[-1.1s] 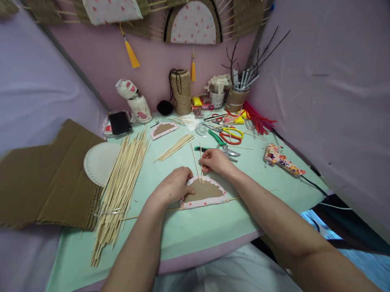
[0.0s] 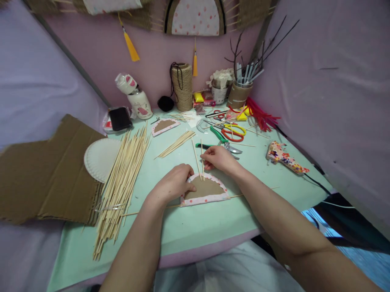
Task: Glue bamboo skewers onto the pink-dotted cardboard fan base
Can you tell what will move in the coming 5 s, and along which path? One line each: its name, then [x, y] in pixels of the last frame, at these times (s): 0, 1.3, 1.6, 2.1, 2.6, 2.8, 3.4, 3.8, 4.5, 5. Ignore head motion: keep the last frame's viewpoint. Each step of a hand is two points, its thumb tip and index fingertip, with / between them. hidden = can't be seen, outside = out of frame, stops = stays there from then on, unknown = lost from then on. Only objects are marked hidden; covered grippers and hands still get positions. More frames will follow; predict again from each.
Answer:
left hand: [194, 187]/[191, 179] [203, 193]/[195, 179] stops
right hand: [198, 157]/[203, 158] [201, 167]/[200, 169] [201, 166]/[202, 168] [201, 166]/[203, 167] [201, 166]/[203, 167] [201, 166]/[203, 167] [201, 165]/[204, 167] [201, 165]/[204, 167] [204, 166]/[204, 167] [205, 169]/[204, 166]

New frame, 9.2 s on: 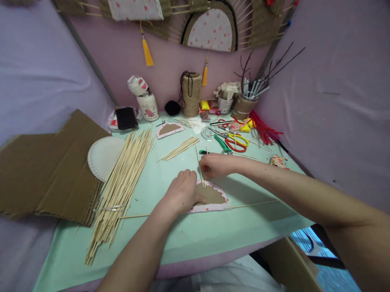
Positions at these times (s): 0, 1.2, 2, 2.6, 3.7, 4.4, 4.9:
left hand: [203, 200]/[196, 188] [203, 200]/[196, 187] [204, 200]/[196, 187] [204, 199]/[197, 187] [204, 200]/[196, 186] [203, 189]/[194, 180] [174, 150]/[170, 145]
right hand: [208, 178]/[206, 174] [208, 178]/[205, 174] [208, 178]/[204, 173] [218, 169]/[217, 164] [212, 176]/[211, 175] [228, 178]/[226, 176] [251, 193]/[246, 191]

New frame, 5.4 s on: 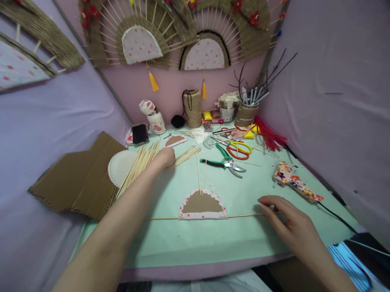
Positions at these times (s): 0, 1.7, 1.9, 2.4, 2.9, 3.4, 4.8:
bamboo skewer: hidden [185, 172] [184, 171] [233, 241] [219, 233] [222, 239] [224, 240]
floral hot glue gun: [294, 181] [302, 175] [302, 175] [242, 186] [230, 191] [226, 193] [220, 192]
left hand: [179, 158]/[176, 154] [186, 170]/[185, 169] [186, 170]/[184, 169] [211, 215]/[214, 216] [204, 220]/[211, 219] [209, 220]/[210, 215] [209, 222]/[210, 215]
right hand: [262, 206]/[259, 204] [296, 182]/[304, 172] [295, 188]/[295, 186] [239, 197]/[247, 207] [225, 202]/[238, 210] [222, 204]/[237, 214] [217, 203]/[234, 212]

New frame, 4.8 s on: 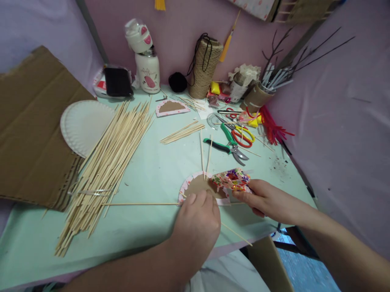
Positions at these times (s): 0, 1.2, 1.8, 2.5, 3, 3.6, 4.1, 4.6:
bamboo skewer: [228, 228] [228, 228] [227, 227] [227, 226] [227, 227] [243, 233] [255, 183] [236, 156]
floral hot glue gun: [232, 180] [232, 177] [232, 176] [232, 175] [233, 174] [278, 162] [285, 169] [285, 169]
left hand: [211, 208]/[212, 201] [211, 209]/[211, 204] [211, 209]/[211, 206] [212, 209]/[210, 205] [211, 210]/[211, 207] [217, 211]/[220, 209] [249, 200]/[250, 220] [240, 215]/[228, 216]
right hand: [232, 193]/[247, 203] [229, 191]/[249, 200] [231, 188]/[249, 199] [231, 188]/[249, 199] [232, 186]/[249, 197] [273, 169]/[275, 168] [273, 193]/[260, 178] [233, 145]/[239, 151]

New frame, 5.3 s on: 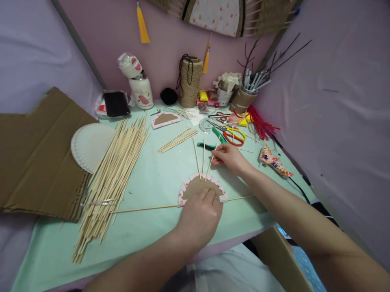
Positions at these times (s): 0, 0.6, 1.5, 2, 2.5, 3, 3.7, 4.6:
right hand: [209, 151]/[215, 151] [207, 152]/[214, 150] [211, 153]/[215, 153] [209, 153]/[214, 152] [209, 153]/[213, 152] [204, 160]/[210, 161] stops

